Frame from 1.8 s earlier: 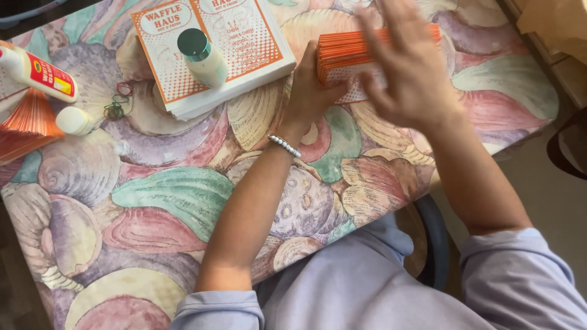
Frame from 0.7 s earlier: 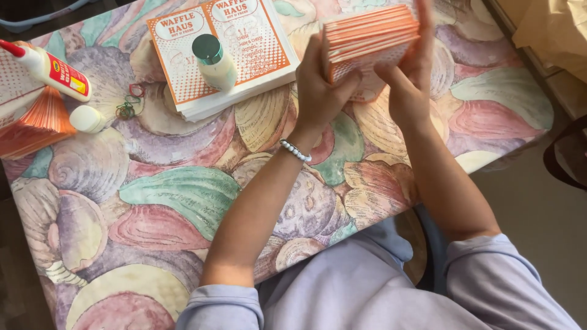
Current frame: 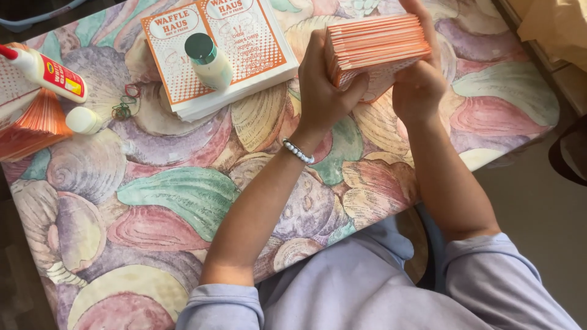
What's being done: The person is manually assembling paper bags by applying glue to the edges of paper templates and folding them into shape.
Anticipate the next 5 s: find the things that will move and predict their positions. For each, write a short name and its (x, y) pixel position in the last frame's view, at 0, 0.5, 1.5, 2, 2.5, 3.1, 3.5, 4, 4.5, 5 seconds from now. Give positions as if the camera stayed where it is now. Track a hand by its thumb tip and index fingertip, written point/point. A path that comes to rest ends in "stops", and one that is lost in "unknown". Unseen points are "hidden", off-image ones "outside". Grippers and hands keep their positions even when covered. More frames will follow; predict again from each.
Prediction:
stack of folded orange paper bags: (378, 53) (386, 55) (372, 69) (368, 64) (354, 75) (352, 84) (362, 77) (388, 79) (356, 59) (453, 20)
left hand: (365, 72)/(345, 55) (376, 63)/(361, 35) (364, 48)/(360, 38) (345, 34)/(344, 23) (314, 99)/(304, 32) (313, 87)/(313, 88) (320, 91)/(318, 74) (356, 95)/(362, 69) (334, 82)/(331, 70) (271, 107)/(266, 104)
right hand: (401, 73)/(400, 5) (444, 51)/(417, 0) (390, 48)/(396, 26) (372, 71)/(359, 46) (375, 55)/(373, 53) (391, 83)/(432, 7) (403, 81)/(400, 70) (454, 48)/(407, 42) (381, 81)/(373, 78) (484, 18)/(485, 12)

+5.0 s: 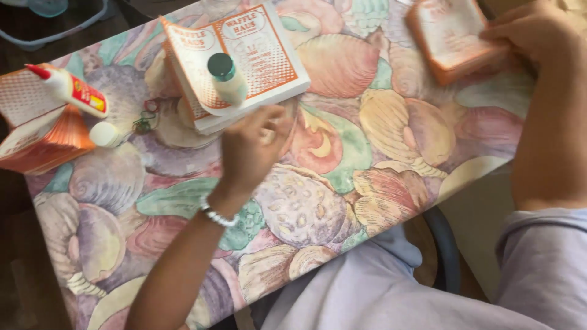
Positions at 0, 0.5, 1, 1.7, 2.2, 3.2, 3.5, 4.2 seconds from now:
stack of folded orange paper bags: (455, 37) (441, 39) stops
thin bunch of flat Waffle Haus paper templates: (235, 60) (235, 60) (228, 64) (226, 58) (230, 72) (231, 69) (232, 70) (235, 72)
left hand: (290, 120)/(285, 117) (209, 130)/(182, 109) (209, 125)/(183, 102) (204, 105)/(185, 108) (192, 107)/(189, 111) (211, 114)/(187, 107) (205, 109)/(191, 106) (202, 107)/(195, 109)
right hand: (483, 34)/(483, 29) (369, 40)/(349, 22) (233, 114)/(220, 119) (218, 100)/(223, 106) (210, 108)/(220, 119) (216, 107)/(218, 107) stops

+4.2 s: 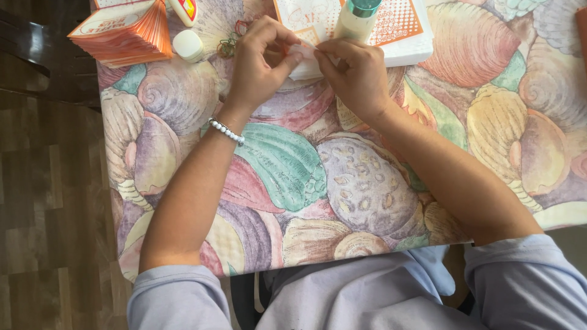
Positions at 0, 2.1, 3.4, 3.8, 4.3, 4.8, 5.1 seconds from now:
thin bunch of flat Waffle Haus paper templates: (349, 18) (365, 42) (377, 62) (373, 63) (374, 62) (357, 66) (378, 109)
left hand: (305, 48)/(298, 48) outside (297, 84)/(300, 68) (296, 82)/(299, 67) (298, 82)/(301, 72) (296, 85)/(298, 83) (316, 125)/(325, 117)
right hand: (318, 53)/(319, 53) (450, 20)/outside (407, 77)/(412, 66) (407, 77)/(409, 78) (408, 76)/(418, 52) (360, 15)/(374, 19) (400, 38)/(397, 55)

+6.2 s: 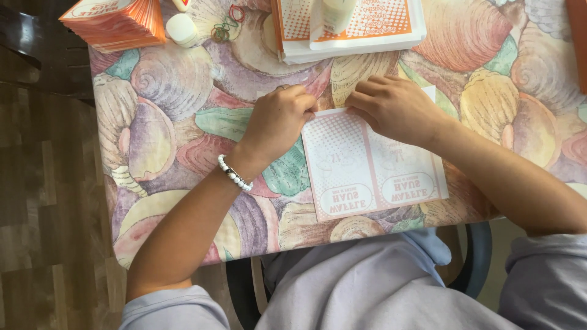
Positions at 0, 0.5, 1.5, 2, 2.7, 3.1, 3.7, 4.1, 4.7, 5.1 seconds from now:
left hand: (310, 116)/(309, 117) (306, 114)/(310, 116) (314, 118)/(308, 133) (315, 117)/(306, 129) (322, 139)/(335, 113) (320, 141)/(335, 111) (323, 137)/(341, 110) (331, 141)/(350, 110) (332, 136)/(358, 108) (331, 141)/(349, 111)
right hand: (351, 109)/(350, 105) (370, 106)/(364, 111) (366, 118)/(346, 114) (368, 119)/(343, 115) (393, 111)/(387, 112) (416, 116)/(386, 106) (414, 120)/(385, 107) (409, 117)/(396, 105) (414, 109)/(397, 106) (421, 106)/(419, 112)

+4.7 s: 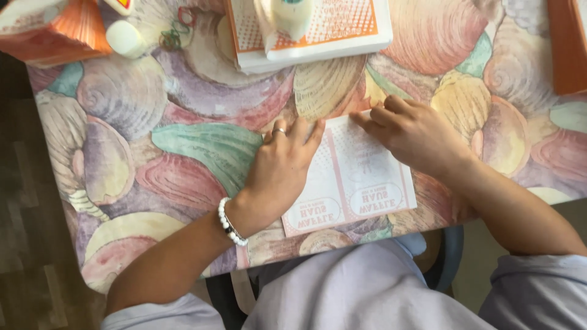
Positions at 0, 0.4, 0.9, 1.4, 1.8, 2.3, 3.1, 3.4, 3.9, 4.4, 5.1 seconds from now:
thin bunch of flat Waffle Haus paper templates: (342, 172) (342, 171) (342, 176) (343, 172) (344, 172) (349, 167) (381, 82) (378, 91) (368, 88) (357, 104) (328, 183)
left hand: (296, 150)/(322, 120) (295, 154)/(312, 123) (293, 150)/(305, 125) (277, 158)/(291, 130) (295, 154)/(303, 125) (345, 144)/(335, 101) (318, 131)/(309, 129) (304, 120)/(285, 139) (307, 116)/(285, 144) (308, 123)/(318, 122) (278, 156)/(272, 138)
right hand: (379, 120)/(362, 117) (387, 116)/(385, 121) (391, 116)/(387, 116) (390, 125)/(383, 121) (336, 137)/(328, 129) (390, 117)/(385, 120) (386, 98)/(400, 84) (384, 123)/(395, 98) (374, 103)/(394, 88) (266, 87)/(266, 71) (277, 122)/(274, 118)

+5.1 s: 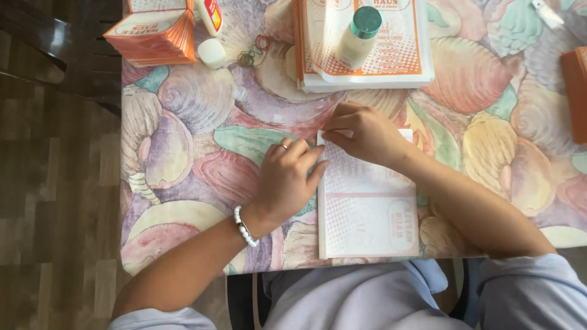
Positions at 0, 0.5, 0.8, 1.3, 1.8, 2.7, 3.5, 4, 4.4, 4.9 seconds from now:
left hand: (326, 164)/(322, 148) (325, 169)/(319, 141) (326, 169)/(318, 140) (327, 168)/(321, 139) (325, 167)/(317, 140) (318, 167)/(342, 133) (323, 164)/(341, 133) (325, 163)/(341, 133) (324, 164)/(341, 134) (326, 163)/(346, 134)
right hand: (327, 135)/(324, 131) (327, 137)/(323, 131) (328, 137)/(324, 132) (332, 143)/(330, 143) (336, 144)/(340, 148) (364, 146)/(356, 147) (395, 149)/(396, 152) (399, 153)/(396, 151) (401, 153)/(390, 147) (396, 152)/(372, 139)

